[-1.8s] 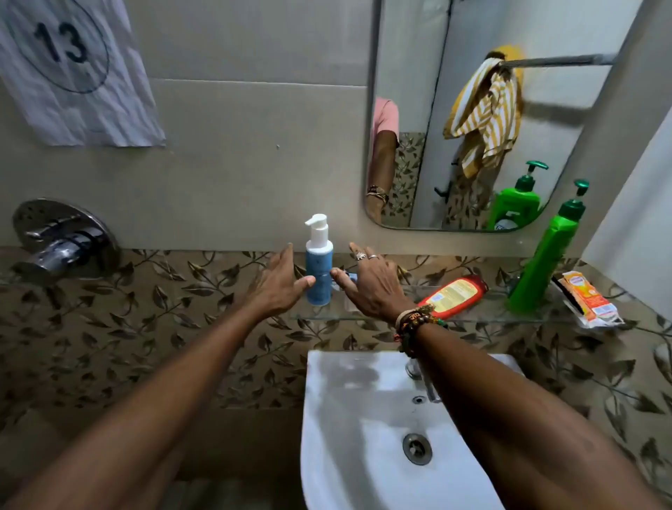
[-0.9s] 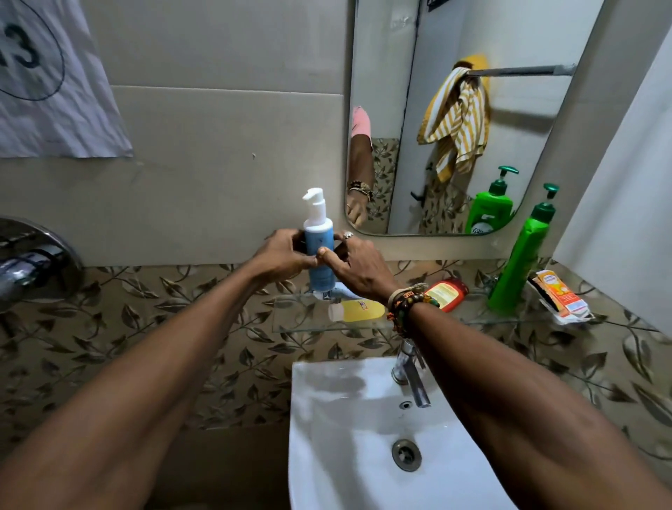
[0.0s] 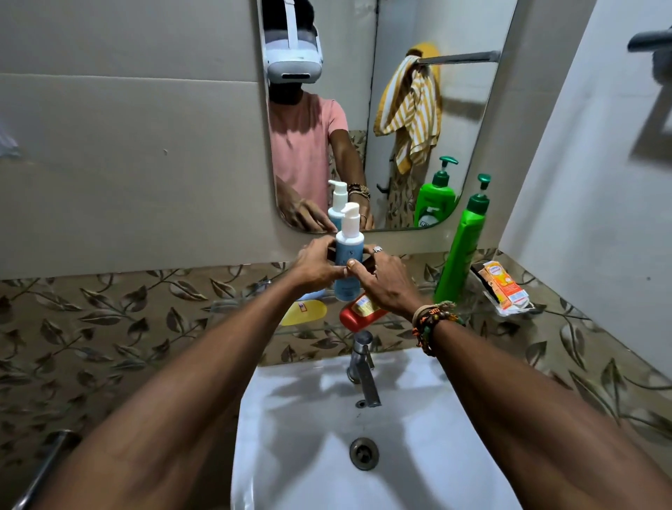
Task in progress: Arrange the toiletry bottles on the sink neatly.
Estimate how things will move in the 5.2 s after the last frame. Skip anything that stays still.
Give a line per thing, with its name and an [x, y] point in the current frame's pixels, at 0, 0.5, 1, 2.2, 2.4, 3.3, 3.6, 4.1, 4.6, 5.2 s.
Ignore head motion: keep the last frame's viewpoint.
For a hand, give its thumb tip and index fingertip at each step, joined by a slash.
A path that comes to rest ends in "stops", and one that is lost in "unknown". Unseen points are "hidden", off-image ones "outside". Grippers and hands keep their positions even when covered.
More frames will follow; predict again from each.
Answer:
small yellow tube: [301, 312] [301, 312] [301, 312] [301, 312] [301, 312] [301, 311] [299, 311] [286, 303] [248, 291] [227, 290]
left hand: [354, 270]/[344, 247] [345, 276]/[336, 254] [347, 275]/[336, 252] [352, 286]/[341, 259] [338, 292]/[327, 257] [293, 326]/[290, 297] [292, 325]/[289, 295] [267, 316]/[269, 299] [251, 317]/[236, 286] [238, 313]/[217, 276]
right hand: [351, 259]/[359, 253] [343, 263]/[351, 256] [343, 263]/[352, 256] [351, 272]/[362, 260] [345, 277]/[359, 266] [305, 308]/[310, 298] [299, 314]/[304, 301] [284, 311]/[287, 288] [231, 293]/[243, 290] [240, 305]/[221, 291]

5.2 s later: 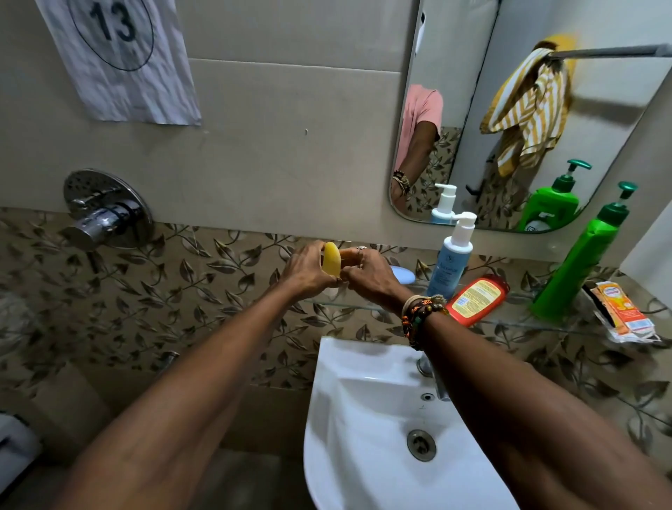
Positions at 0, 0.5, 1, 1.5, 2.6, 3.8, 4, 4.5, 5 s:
small pale blue tube: [400, 276] [400, 276] [400, 276] [400, 276] [386, 274] [395, 269] [393, 264] [385, 252] [373, 265]
left hand: [342, 282]/[326, 246] [338, 281]/[322, 246] [332, 285]/[325, 250] [328, 287]/[330, 263] [364, 253]/[374, 234] [381, 276]/[384, 264] [375, 278]/[379, 265] [381, 277]/[378, 271] [371, 277]/[380, 262]
right hand: [347, 274]/[330, 259] [339, 277]/[326, 264] [339, 279]/[323, 269] [337, 280]/[323, 274] [400, 274]/[399, 265] [400, 276]/[405, 260] [403, 270]/[411, 250] [381, 257]/[392, 234] [376, 260]/[378, 238]

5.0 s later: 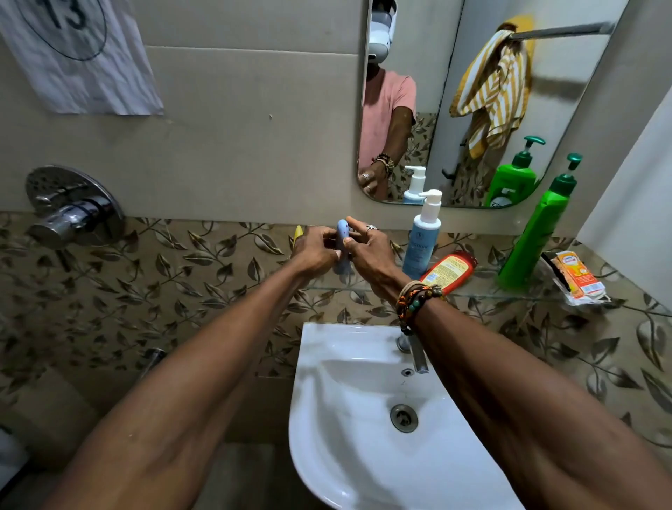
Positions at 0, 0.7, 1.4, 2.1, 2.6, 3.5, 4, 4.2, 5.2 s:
blue pump bottle with white top: [422, 239] [422, 239] [422, 239] [422, 239] [422, 239] [421, 239] [410, 236] [393, 237] [378, 240]
left hand: [342, 257]/[351, 243] [343, 261]/[343, 245] [339, 264]/[342, 243] [339, 245]/[333, 211] [404, 248]/[403, 227] [415, 261]/[410, 233] [403, 255]/[403, 229] [388, 254]/[386, 232] [370, 259]/[368, 235]
right hand: [346, 241]/[348, 219] [342, 252]/[343, 230] [341, 258]/[342, 234] [367, 245]/[371, 227] [439, 252]/[444, 242] [428, 258]/[434, 234] [416, 249]/[419, 230] [400, 250]/[402, 231] [384, 255]/[388, 234]

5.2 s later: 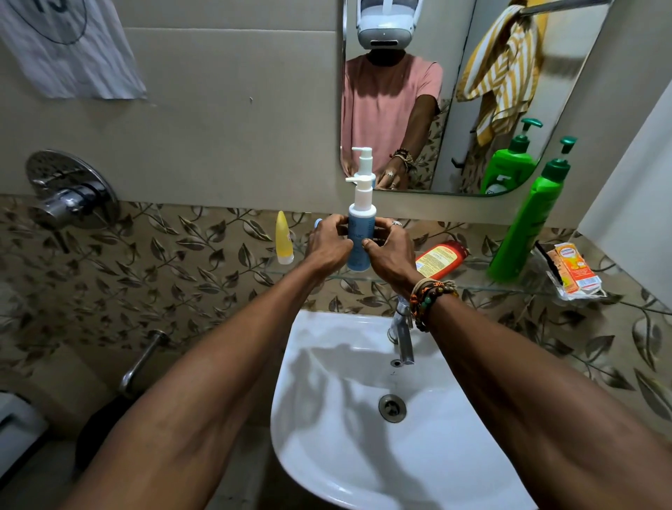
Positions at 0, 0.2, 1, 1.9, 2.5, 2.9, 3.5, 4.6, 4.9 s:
red shampoo bottle: [438, 260] [438, 260] [438, 260] [445, 260] [443, 263] [444, 254] [440, 221] [420, 223] [421, 224]
left hand: [349, 246]/[349, 222] [350, 244]/[349, 220] [343, 209]/[337, 186] [446, 268]/[429, 249] [445, 283]/[423, 259] [446, 274]/[428, 244] [434, 252]/[424, 223] [419, 245]/[411, 223] [420, 248]/[410, 225]
right hand: [364, 242]/[371, 221] [366, 243]/[373, 221] [399, 235]/[408, 213] [463, 263]/[456, 261] [455, 262]/[460, 260] [440, 251]/[445, 255] [430, 221]/[442, 218] [405, 229]/[422, 215] [408, 231]/[423, 219]

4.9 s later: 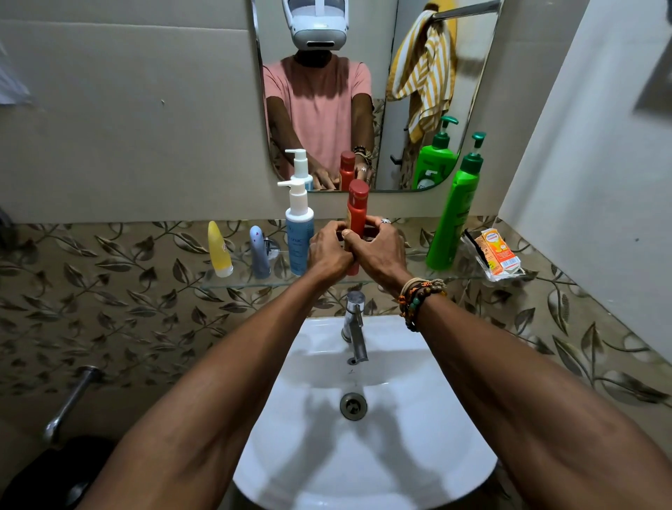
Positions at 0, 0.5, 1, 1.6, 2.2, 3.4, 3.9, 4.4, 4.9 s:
green pump bottle: [455, 211] [455, 211] [455, 211] [455, 211] [460, 204] [430, 208] [425, 207] [420, 207] [419, 207]
left hand: [359, 247]/[347, 225] [358, 226]/[345, 201] [362, 229]/[354, 206] [419, 235]/[415, 219] [444, 245]/[450, 227] [413, 257]/[411, 231] [412, 257]/[410, 228] [412, 259]/[406, 226] [411, 263]/[408, 225]
right hand: [344, 231]/[358, 217] [379, 205]/[395, 208] [415, 210]/[423, 217] [464, 225]/[478, 225] [443, 213]/[453, 212] [425, 217]/[427, 223] [421, 216]/[423, 218] [413, 221]/[421, 213] [409, 224]/[422, 212]

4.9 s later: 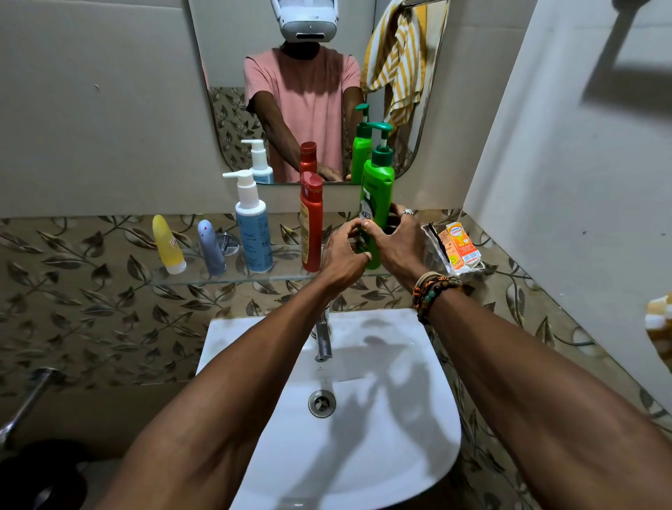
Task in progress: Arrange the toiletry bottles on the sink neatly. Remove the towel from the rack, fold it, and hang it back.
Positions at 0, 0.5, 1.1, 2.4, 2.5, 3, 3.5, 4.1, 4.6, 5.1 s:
left hand: [368, 258]/[366, 218] [371, 260]/[364, 221] [374, 258]/[373, 240] [347, 294]/[348, 279] [359, 297]/[359, 281] [390, 314]/[384, 294] [423, 309]/[397, 254] [401, 299]/[382, 249] [429, 262]/[416, 219] [501, 281]/[489, 223]
right hand: [364, 217]/[380, 205] [367, 224]/[380, 214] [401, 224]/[415, 224] [393, 302]/[424, 282] [403, 301]/[434, 281] [432, 321]/[460, 301] [469, 313]/[496, 294] [453, 299]/[486, 283] [470, 280]/[518, 260] [552, 342]/[655, 313]

